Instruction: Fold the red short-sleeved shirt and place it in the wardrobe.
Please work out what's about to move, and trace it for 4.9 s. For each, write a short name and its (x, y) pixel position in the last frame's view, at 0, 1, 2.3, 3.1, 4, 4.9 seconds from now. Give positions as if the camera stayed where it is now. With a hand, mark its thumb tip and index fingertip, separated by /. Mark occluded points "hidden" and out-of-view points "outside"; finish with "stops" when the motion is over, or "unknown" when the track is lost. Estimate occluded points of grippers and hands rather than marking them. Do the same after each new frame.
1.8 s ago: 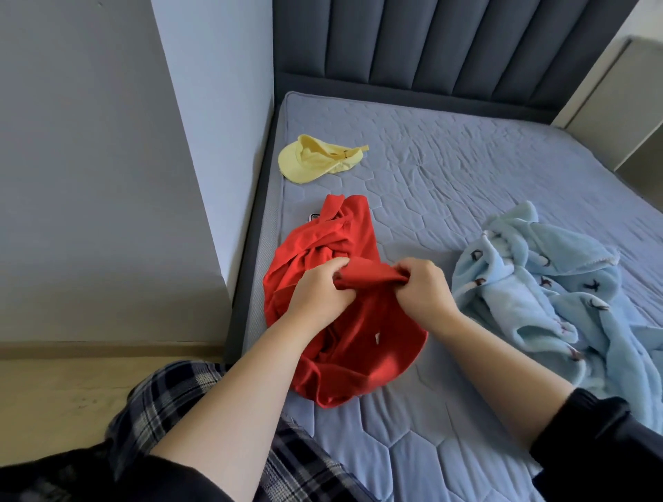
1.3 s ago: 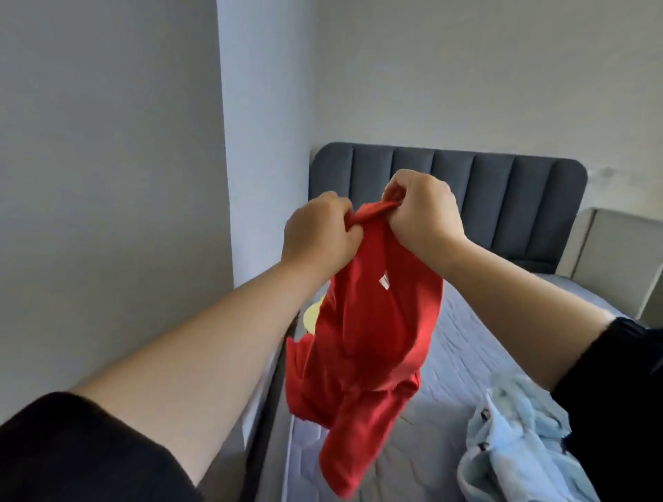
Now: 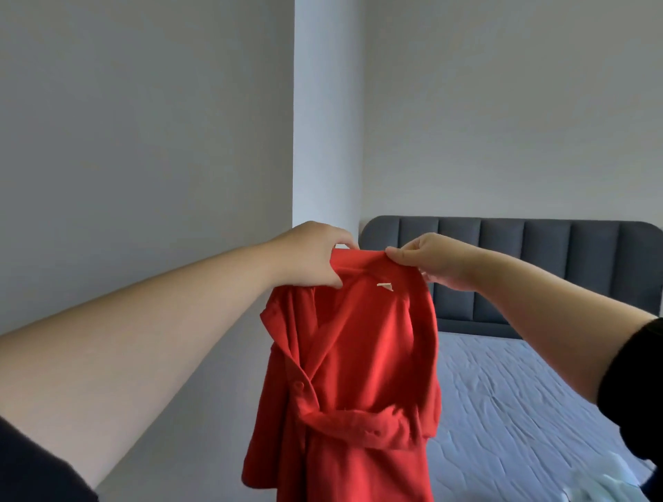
red short-sleeved polo shirt: (357, 388) (304, 393) (330, 387) (409, 356) (424, 472) (422, 488)
left hand: (343, 280)/(358, 258) (290, 233)/(312, 228) (249, 254)/(259, 253) (298, 142)/(275, 143) (393, 407)/(389, 371) outside
right hand: (381, 255)/(386, 279) (342, 350)/(337, 324) (406, 269)/(402, 269) (479, 147)/(492, 160) (440, 390)/(453, 370) outside

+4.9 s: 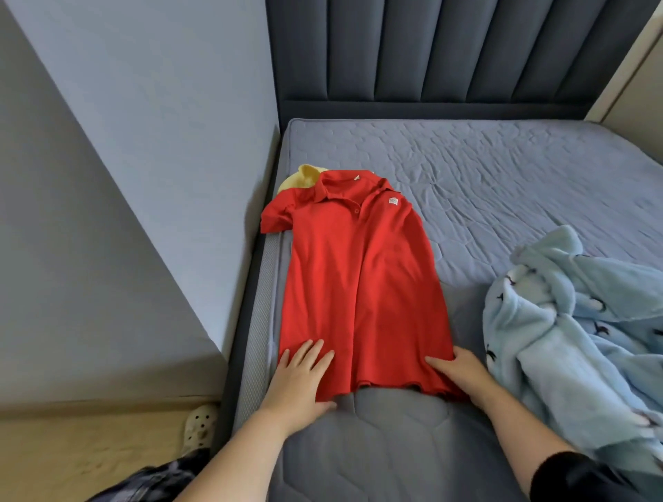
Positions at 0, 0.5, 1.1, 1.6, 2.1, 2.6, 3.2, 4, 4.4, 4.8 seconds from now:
left hand: (334, 397)/(331, 347) (295, 377)/(292, 347) (250, 384)/(262, 373) (276, 393)/(307, 364) (296, 399)/(322, 368) (317, 376)/(316, 344) (351, 318)/(349, 292) (354, 283)/(354, 260) (362, 270)/(358, 250) (373, 253)/(365, 236)
right hand: (425, 362)/(431, 354) (422, 380)/(424, 337) (428, 374)/(414, 374) (485, 375)/(476, 354) (452, 389)/(433, 364) (394, 349)/(398, 323) (397, 299)/(411, 295) (393, 308)/(398, 278) (389, 300)/(394, 278) (391, 295)/(395, 279)

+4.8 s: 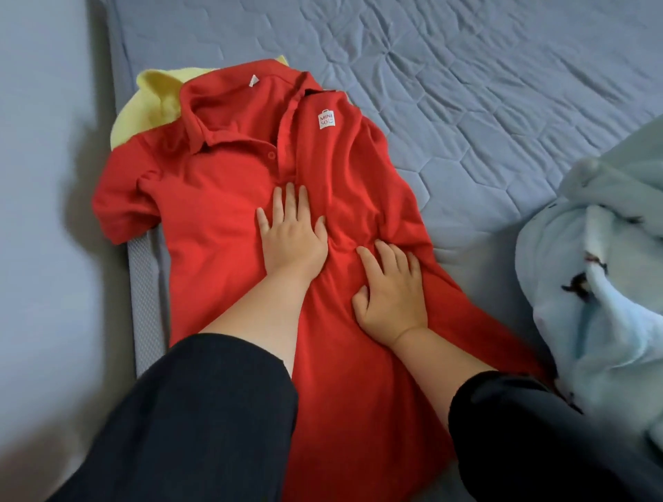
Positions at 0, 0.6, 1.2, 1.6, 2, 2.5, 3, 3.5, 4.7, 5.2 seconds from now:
red short-sleeved polo shirt: (334, 295) (332, 281) (332, 272) (336, 273) (335, 266) (311, 265) (294, 264) (284, 255) (289, 257) (296, 260)
left hand: (320, 217)/(300, 188) (318, 217)/(299, 185) (318, 214)/(299, 182) (318, 215)/(300, 183) (318, 214)/(299, 183) (278, 217)/(258, 183) (145, 222)/(144, 231) (13, 156)/(1, 150) (236, 236)/(229, 203) (222, 248)/(233, 250)
right hand: (363, 289)/(364, 252) (372, 152)/(379, 164) (434, 110)/(416, 129) (455, 116)/(457, 115) (457, 90)/(463, 78) (325, 176)/(344, 155) (315, 189)/(337, 161) (315, 191)/(336, 164) (316, 191)/(336, 163) (289, 147)/(297, 129)

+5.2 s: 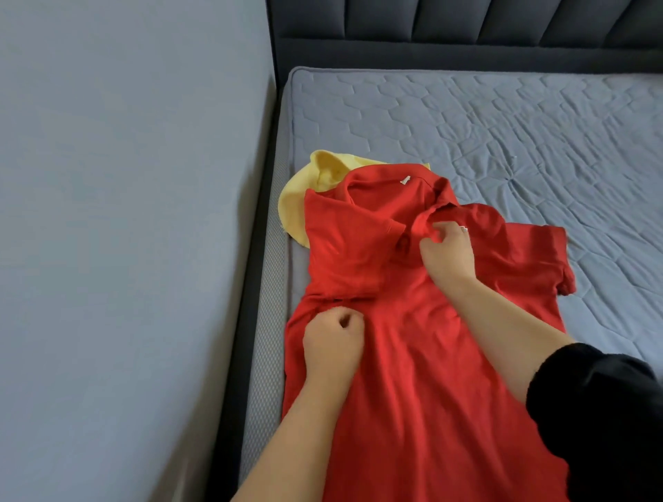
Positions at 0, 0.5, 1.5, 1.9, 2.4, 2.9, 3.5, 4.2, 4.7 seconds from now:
red short-sleeved polo shirt: (414, 347) (401, 337) (442, 365) (441, 368) (450, 365) (450, 362) (442, 372) (424, 351) (431, 349)
left hand: (349, 313)/(359, 319) (331, 281)/(338, 276) (437, 327)/(425, 283) (437, 334)/(426, 291) (435, 336)/(425, 291) (436, 336)/(425, 291) (438, 324)/(420, 278) (414, 266)/(418, 269) (472, 226)/(475, 211)
right hand: (426, 240)/(433, 226) (369, 218)/(379, 229) (486, 286)/(504, 269) (548, 261)/(541, 280) (480, 257)/(487, 253) (490, 273)/(483, 258) (494, 323)/(518, 297) (503, 320)/(515, 294) (506, 316)/(511, 296)

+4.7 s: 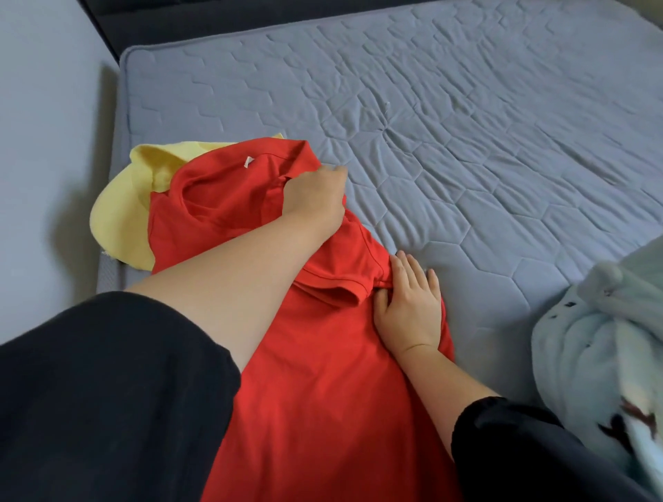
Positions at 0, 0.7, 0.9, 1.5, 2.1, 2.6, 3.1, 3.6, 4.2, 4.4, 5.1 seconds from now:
red short-sleeved polo shirt: (311, 347) (303, 344) (301, 351) (301, 383) (297, 343) (296, 322) (296, 352) (326, 442) (333, 456) (331, 453) (327, 451)
left hand: (332, 194)/(332, 177) (334, 192)/(313, 220) (311, 234)/(311, 226) (350, 333)/(359, 282) (175, 241)/(151, 209) (205, 210)/(169, 202) (161, 240)/(163, 239) (182, 375)/(194, 373) (244, 401)/(209, 357) (231, 381)/(215, 368) (220, 377)/(206, 393)
right hand: (386, 285)/(394, 260) (386, 284)/(393, 260) (385, 285)/(393, 260) (391, 289)/(394, 261) (331, 197)/(329, 203) (322, 206)/(321, 205) (361, 223)/(350, 195) (403, 292)/(402, 308) (386, 344)/(389, 345) (391, 344)/(391, 348) (381, 347)/(402, 354)

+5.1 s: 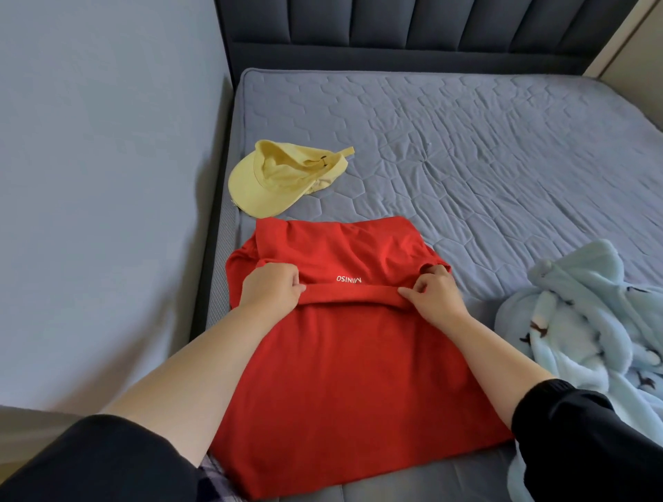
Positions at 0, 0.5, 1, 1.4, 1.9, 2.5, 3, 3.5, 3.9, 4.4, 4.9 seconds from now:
red short-sleeved polo shirt: (354, 347) (355, 347) (345, 332) (345, 321) (344, 277) (345, 289) (347, 290) (357, 297) (349, 298) (337, 300) (337, 300)
left hand: (303, 282)/(295, 287) (316, 289)/(311, 262) (295, 241)/(301, 212) (272, 223)/(271, 220) (273, 228)/(270, 217) (257, 316)/(253, 313) (228, 322)/(229, 322) (241, 277)/(235, 276) (223, 258)/(233, 282) (284, 276)/(290, 253) (285, 304)/(275, 273)
right hand: (400, 292)/(413, 297) (395, 291)/(401, 267) (378, 245)/(366, 210) (400, 214)/(395, 216) (424, 202)/(416, 189) (432, 301)/(432, 293) (452, 290)/(448, 288) (319, 285)/(329, 260) (324, 296)/(332, 267) (325, 297)/(331, 268) (383, 281)/(393, 257)

